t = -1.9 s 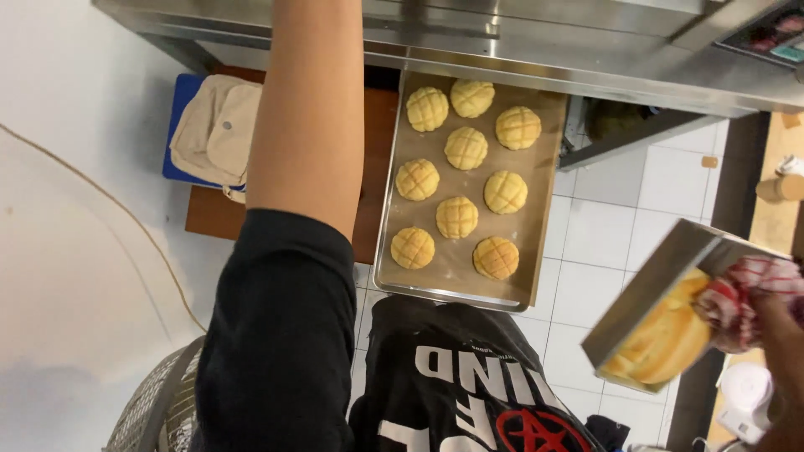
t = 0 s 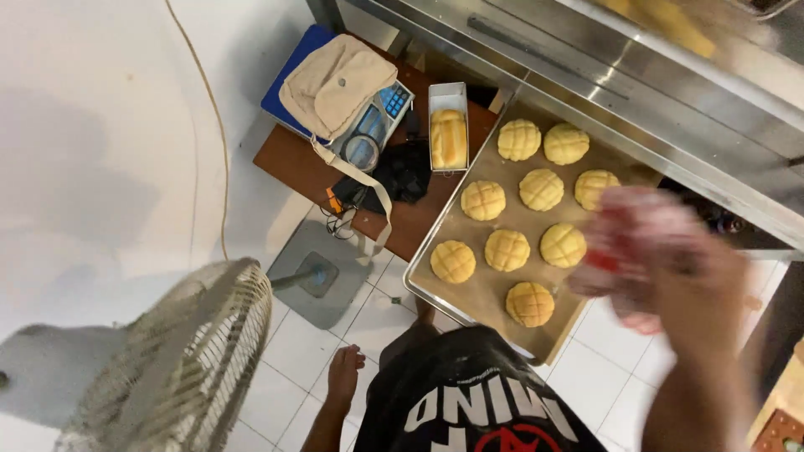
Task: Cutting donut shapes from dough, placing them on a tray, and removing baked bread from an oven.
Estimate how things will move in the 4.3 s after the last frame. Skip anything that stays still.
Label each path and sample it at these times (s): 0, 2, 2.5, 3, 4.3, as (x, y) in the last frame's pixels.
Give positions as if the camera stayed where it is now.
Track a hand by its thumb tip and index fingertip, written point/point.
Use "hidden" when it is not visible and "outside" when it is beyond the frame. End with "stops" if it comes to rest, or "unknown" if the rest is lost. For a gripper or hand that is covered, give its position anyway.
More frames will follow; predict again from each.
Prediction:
red and white checkered cloth: (634, 251) (405, 188) (400, 195) (403, 193) hidden
left hand: (353, 349)/(361, 354) (379, 190)/(377, 185) (373, 209)/(371, 200) (410, 326)/(397, 323) outside
right hand: (631, 219)/(616, 213) outside unknown

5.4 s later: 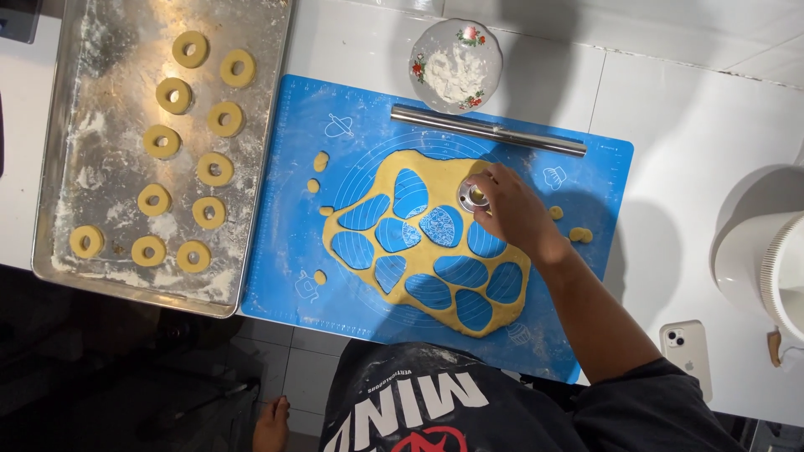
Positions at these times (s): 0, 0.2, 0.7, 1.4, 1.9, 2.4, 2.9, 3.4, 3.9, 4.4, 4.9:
round metal donut cutter: (474, 195) (473, 190) (444, 182) (440, 188) (442, 177) (437, 187) (437, 184) (445, 175) (445, 176) (466, 176) (557, 176)
left hand: (282, 398)/(286, 401) (289, 417)/(296, 426) (291, 409)/(295, 415) (293, 421)/(296, 428) (292, 411)/(296, 411) (286, 408)/(293, 409) (276, 318)/(280, 309) (431, 164)/(426, 147) (406, 163)/(408, 150) (285, 259)/(292, 245) (245, 266)/(246, 251)
right hand: (472, 215)/(470, 178) (459, 189)/(481, 176) (442, 193)/(452, 175) (437, 187)/(445, 177) (444, 175)/(447, 164) (435, 184)/(440, 175) (431, 182)/(441, 171) (440, 179)/(450, 170) (438, 170)/(452, 168) (472, 160)/(483, 169) (475, 174)/(476, 173)

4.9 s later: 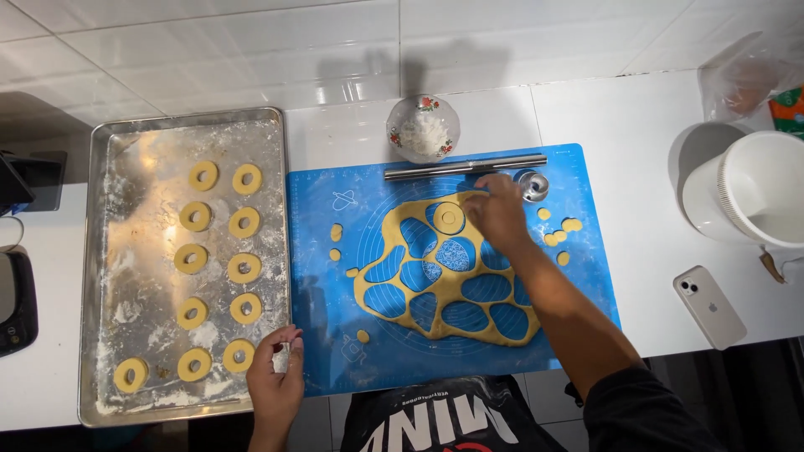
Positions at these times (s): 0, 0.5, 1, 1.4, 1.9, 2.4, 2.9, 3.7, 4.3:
yellow dough ring: (448, 218) (448, 218) (448, 218) (455, 218) (456, 219) (473, 219) (478, 267) (151, 306) (134, 330)
small dough disc: (448, 218) (480, 211) (515, 203) (574, 226) stops
left hand: (297, 342)/(294, 329) (325, 341)/(322, 335) (403, 296)/(402, 285) (449, 211)/(442, 200) (445, 221)/(446, 203) (470, 228)/(476, 207) (370, 300)/(364, 269) outside outside
right hand: (466, 204)/(467, 203) (449, 214)/(451, 215) (522, 203)/(521, 207) (590, 231)/(582, 223) (573, 228)/(566, 219) (476, 185)/(446, 218) (482, 246)/(455, 250) (146, 295)/(143, 298) (150, 301)/(157, 291)

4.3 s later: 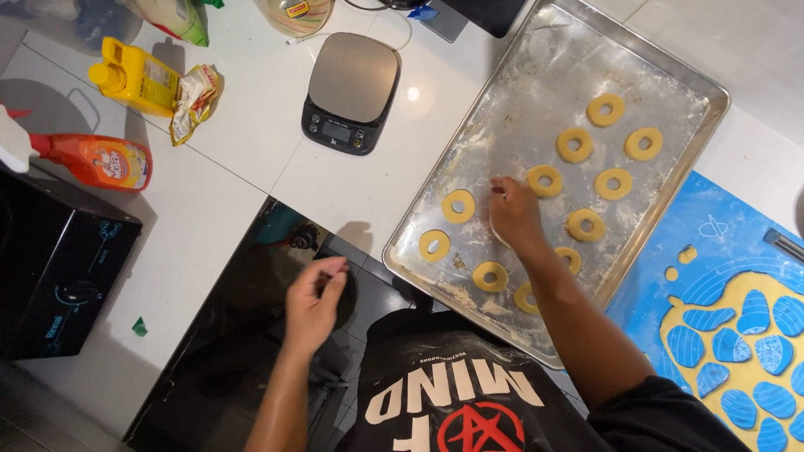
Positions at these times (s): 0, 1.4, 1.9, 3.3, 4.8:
left hand: (343, 273)/(344, 259) (577, 310)/(570, 288) (596, 363)/(589, 342) (581, 360)/(574, 337) (497, 349)/(488, 335)
right hand: (492, 195)/(488, 185) outside outside outside outside

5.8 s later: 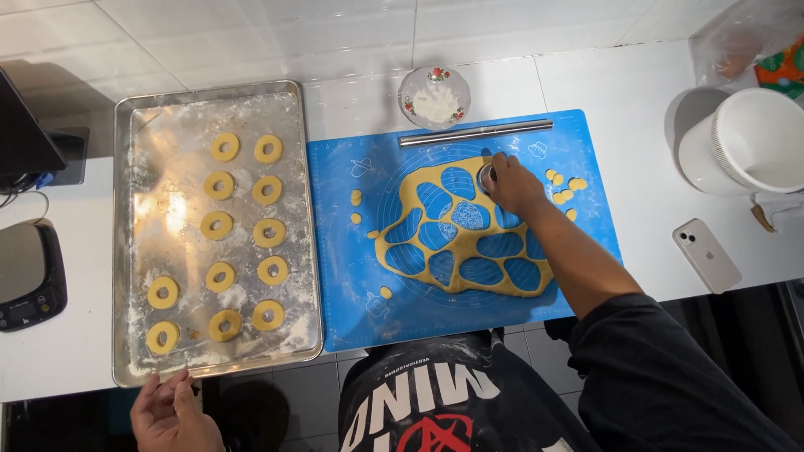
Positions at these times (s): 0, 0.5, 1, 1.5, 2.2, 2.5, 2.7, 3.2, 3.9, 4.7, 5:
round metal donut cutter: (487, 177) (545, 144) (545, 152) stops
yellow dough ring: hidden (494, 179) (494, 179) (494, 179) (489, 189) (494, 189) (497, 188) (506, 191) (398, 241) (180, 243) (171, 244)
small dough disc: hidden (496, 180) (495, 178) (607, 150) stops
left hand: (177, 380)/(154, 377) (223, 353)/(204, 347) (274, 361)/(253, 356) (290, 352)/(267, 343) (295, 371)/(271, 363) (378, 295)/(366, 277) (425, 255)/(420, 235) (461, 198)/(486, 189) (390, 230)/(399, 226) outside outside
right hand: (483, 177)/(494, 163) (546, 146)/(554, 124) (501, 174)/(504, 170) (519, 173)/(504, 165) (496, 189)/(480, 177) (501, 191)/(487, 181) (500, 187)/(493, 186) (513, 174)/(503, 178) (427, 205)/(384, 223) (174, 210)/(176, 229) (163, 217)/(180, 228)

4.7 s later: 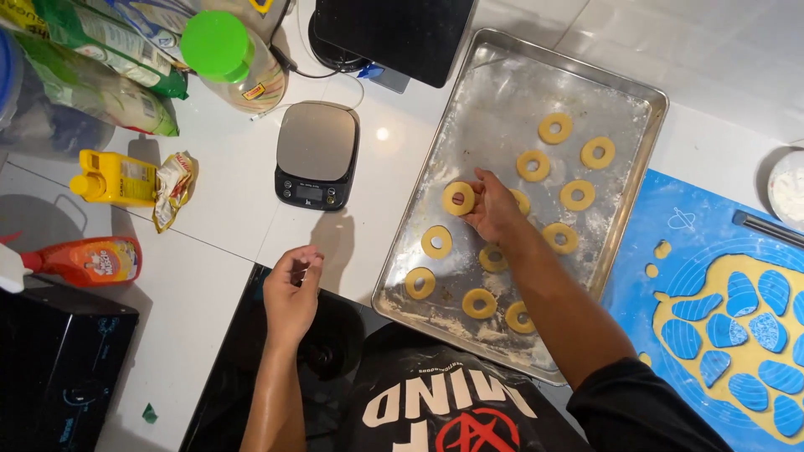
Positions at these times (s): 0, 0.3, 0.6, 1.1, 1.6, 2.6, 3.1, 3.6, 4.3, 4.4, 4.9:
yellow dough sheet with holes: (741, 345) (741, 345) (741, 345) (741, 345) (731, 340) outside outside outside (779, 365) (766, 353) (774, 355)
left hand: (317, 262)/(318, 250) (309, 261)/(309, 249) (352, 245)/(353, 234) (494, 252)/(496, 246) (722, 284)/(705, 251) outside outside outside (698, 355)/(691, 333) (675, 365)/(659, 339) (662, 362)/(662, 360)
right hand: (482, 170)/(461, 183) (473, 172)/(468, 185) (467, 193)/(471, 187) (679, 373)/(687, 360) outside outside unknown

